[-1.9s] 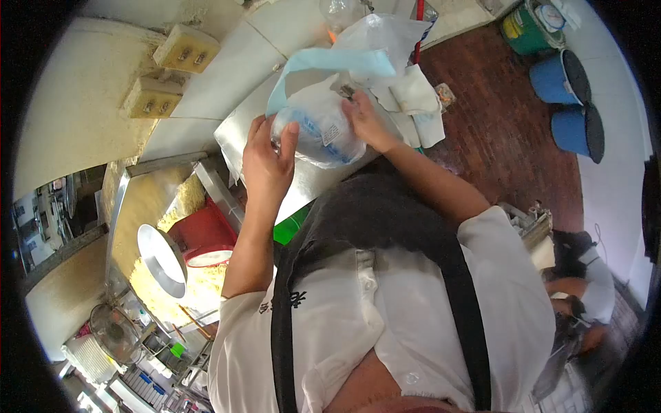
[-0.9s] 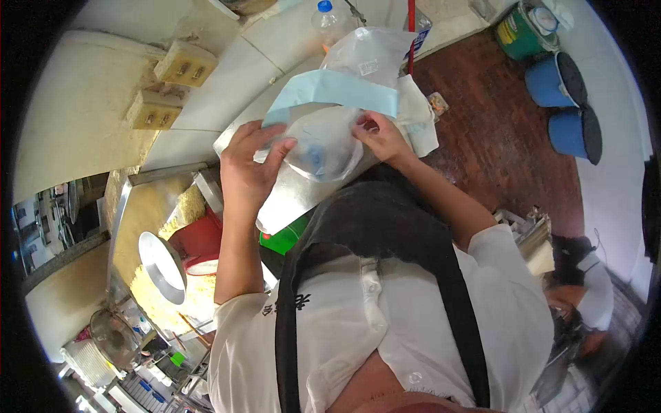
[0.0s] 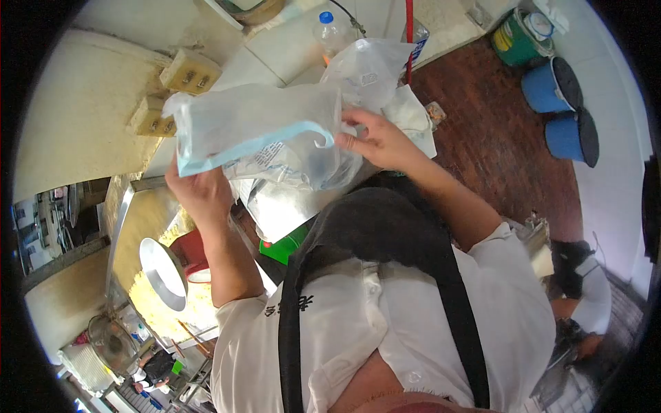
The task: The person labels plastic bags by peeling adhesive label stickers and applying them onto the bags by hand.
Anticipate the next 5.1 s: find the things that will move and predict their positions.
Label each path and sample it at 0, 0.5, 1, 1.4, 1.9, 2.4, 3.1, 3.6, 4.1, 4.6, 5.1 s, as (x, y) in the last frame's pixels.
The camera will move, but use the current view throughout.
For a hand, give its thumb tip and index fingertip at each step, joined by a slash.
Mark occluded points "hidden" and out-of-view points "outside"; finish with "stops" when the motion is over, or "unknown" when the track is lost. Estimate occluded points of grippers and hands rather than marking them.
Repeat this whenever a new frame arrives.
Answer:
light blue label backing strip: (196, 165) (210, 103) (307, 65) (302, 40) (312, 54) (319, 64) (287, 70) (288, 87) (260, 118) (242, 184) (218, 152)
translucent plastic bag: (263, 129) (377, 65) (358, 40) (362, 33) (368, 81) (369, 63) stops
white printed label sticker: hidden hidden hidden hidden hidden hidden hidden (286, 104) (267, 135) (256, 195) (369, 116)
left hand: (209, 142)/(207, 127) (224, 108)/(217, 84) (321, 71)/(329, 62) (314, 62)/(317, 58) (335, 87)/(333, 88) (325, 73)/(320, 70) (282, 61)/(300, 61) (281, 111)/(288, 106) (272, 141)/(267, 125) (261, 208)/(256, 189) (210, 182)/(217, 169)
right hand: (334, 140)/(337, 120) (368, 65)/(358, 51) (332, 47)/(318, 42) (379, 35)/(373, 31) (382, 75)/(380, 69) (393, 54)/(398, 38) (380, 82)/(389, 55) (282, 91)/(304, 67) (262, 135)/(265, 120) (261, 197)/(263, 182) (377, 117)/(377, 114)

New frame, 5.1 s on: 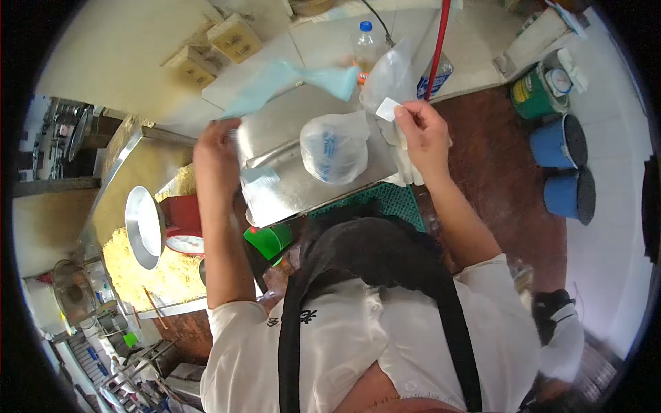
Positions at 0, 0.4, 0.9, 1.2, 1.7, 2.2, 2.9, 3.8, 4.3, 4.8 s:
light blue label backing strip: (244, 106) (322, 110) (320, 105) (329, 108) (307, 100) (207, 65) (307, 84) (346, 81) (358, 80) (403, 63)
translucent plastic bag: (335, 148) (335, 148) (335, 148) (335, 148) (332, 143) (299, 102) (383, 99) (382, 100) (390, 94) (382, 94)
white printed label sticker: (388, 109) (345, 141) (346, 139) (347, 139) (361, 132) (293, 106) hidden hidden hidden hidden
left hand: (227, 132)/(237, 123) (325, 126)/(313, 120) (331, 127)/(315, 121) (333, 129)/(318, 126) (305, 119)/(298, 116) (213, 89)/(216, 92) (322, 62)/(333, 67) (355, 98)/(351, 99) (366, 88)/(363, 77) (375, 101)/(382, 86)
right hand: (395, 111)/(395, 110) (348, 164)/(346, 152) (351, 121)/(360, 106) (353, 129)/(357, 112) (364, 142)/(365, 130) (366, 132)/(359, 134) (401, 58)/(398, 39) (399, 99)/(402, 94) (414, 79)/(423, 68) (387, 95)/(400, 68)

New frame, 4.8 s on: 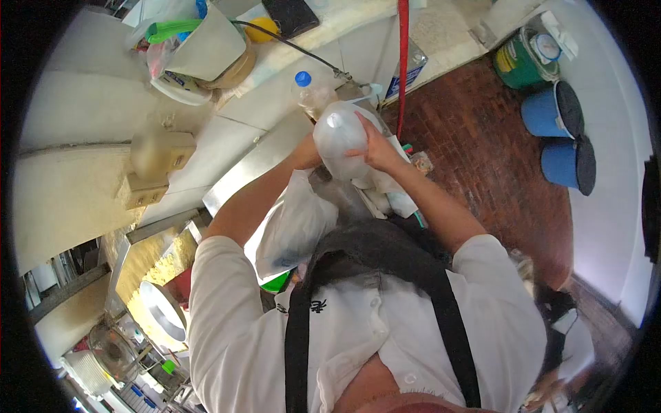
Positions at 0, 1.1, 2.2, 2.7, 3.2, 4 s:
light blue label backing strip: (362, 97) (263, 144) (240, 271) (268, 276) (275, 279) (261, 244)
translucent plastic bag: (344, 139) (345, 157) stops
white printed label sticker: hidden (263, 148) (237, 279) (269, 287) (281, 288) (305, 263)
left hand: (338, 153)/(342, 132) (268, 161)/(252, 115) (232, 288)/(228, 274) (259, 298)/(256, 284) (269, 301)/(267, 288) (280, 268)/(267, 256)
right hand: (346, 154)/(357, 112) (377, 160)/(384, 135) (261, 275)/(266, 264) (274, 284)/(280, 270) (287, 290)/(286, 275) (315, 270)/(311, 256)

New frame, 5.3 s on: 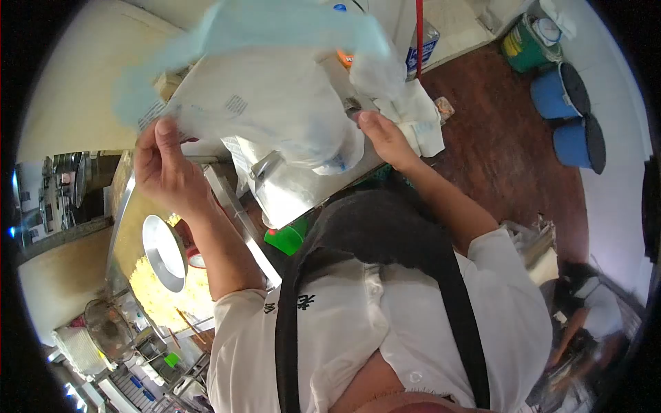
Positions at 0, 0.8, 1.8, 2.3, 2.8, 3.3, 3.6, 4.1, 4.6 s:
light blue label backing strip: (143, 93) (288, 101) (300, 75) (340, 53) (329, 48) (328, 70) (319, 62) (301, 61) (290, 73)
translucent plastic bag: (271, 105) (372, 96) (365, 68) (371, 67) (371, 46) (372, 63) (377, 56) stops
white printed label sticker: hidden hidden hidden hidden hidden hidden hidden (300, 77) (282, 95)
left hand: (167, 121)/(175, 121) (314, 61)/(321, 61) (350, 73)/(350, 65) (368, 73)/(372, 62) (370, 72)/(376, 55) (366, 89)/(372, 76) (318, 71)/(324, 51) (296, 86)/(290, 73) (278, 102)/(283, 98)
right hand: (359, 120)/(357, 119) (368, 43)/(364, 22) (397, 52)/(401, 45) (376, 49)/(370, 36) (369, 71)/(374, 28) (377, 82)/(382, 50) (403, 73)/(414, 48) (313, 51)/(315, 36) (287, 97)/(287, 81)

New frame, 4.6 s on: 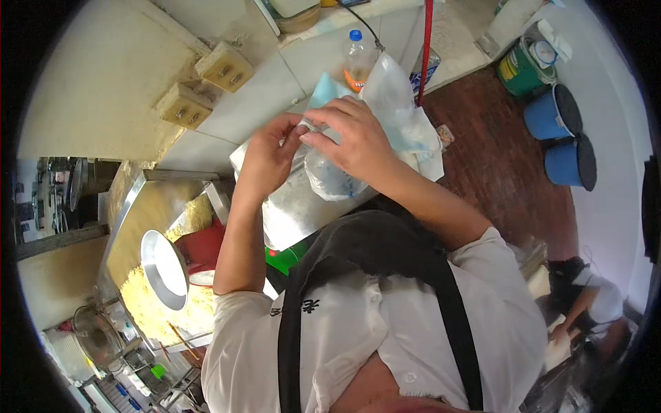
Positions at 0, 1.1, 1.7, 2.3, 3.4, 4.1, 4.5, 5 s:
light blue label backing strip: (318, 103) (261, 118) (323, 135) (324, 141) (193, 92) (213, 103) (362, 51) (365, 50)
translucent plastic bag: (333, 176) (333, 176) (333, 176) (333, 176) (299, 108) (339, 99) (410, 150) (376, 122)
white printed label sticker: (308, 125) (364, 109) (345, 157) (344, 155) (278, 130) (323, 163) (444, 168) hidden
left hand: (302, 131)/(306, 126) (246, 131)/(248, 131) (328, 150)/(319, 147) (316, 147)/(312, 150) (164, 108)/(190, 84) (208, 95)/(225, 84) (359, 96)/(361, 98) (374, 81)/(371, 85)
right hand: (316, 128)/(317, 113) (376, 111)/(377, 109) (358, 167)/(357, 153) (355, 144)/(361, 133) (358, 133)/(359, 139) (389, 91)/(374, 86) (386, 82)/(376, 70) (392, 59)/(386, 50)

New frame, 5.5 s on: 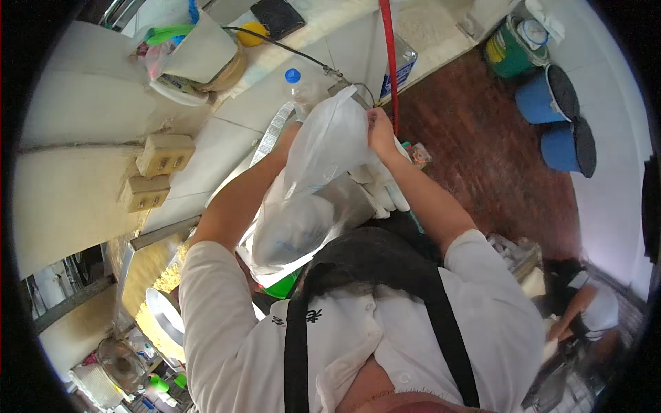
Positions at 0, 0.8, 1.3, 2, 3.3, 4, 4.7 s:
light blue label backing strip: (283, 119) (289, 117) (290, 118) (295, 125) (218, 218) (237, 218) (218, 212)
translucent plastic bag: (328, 142) (328, 129) (334, 128) (339, 128) (297, 208) stops
white printed label sticker: hidden hidden hidden hidden (232, 233) (246, 216) (305, 221)
left hand: (327, 142)/(325, 135) (333, 149)/(335, 135) (319, 156)/(323, 132) (335, 145)/(340, 127) (237, 241)/(233, 227) (224, 231)/(222, 227) (255, 248)/(222, 222)
right hand: (365, 115)/(368, 114) (349, 136)/(347, 102) (342, 131)/(359, 90) (351, 153)/(353, 117) (232, 236)/(235, 229) (252, 215)/(256, 206) (313, 222)/(312, 219)

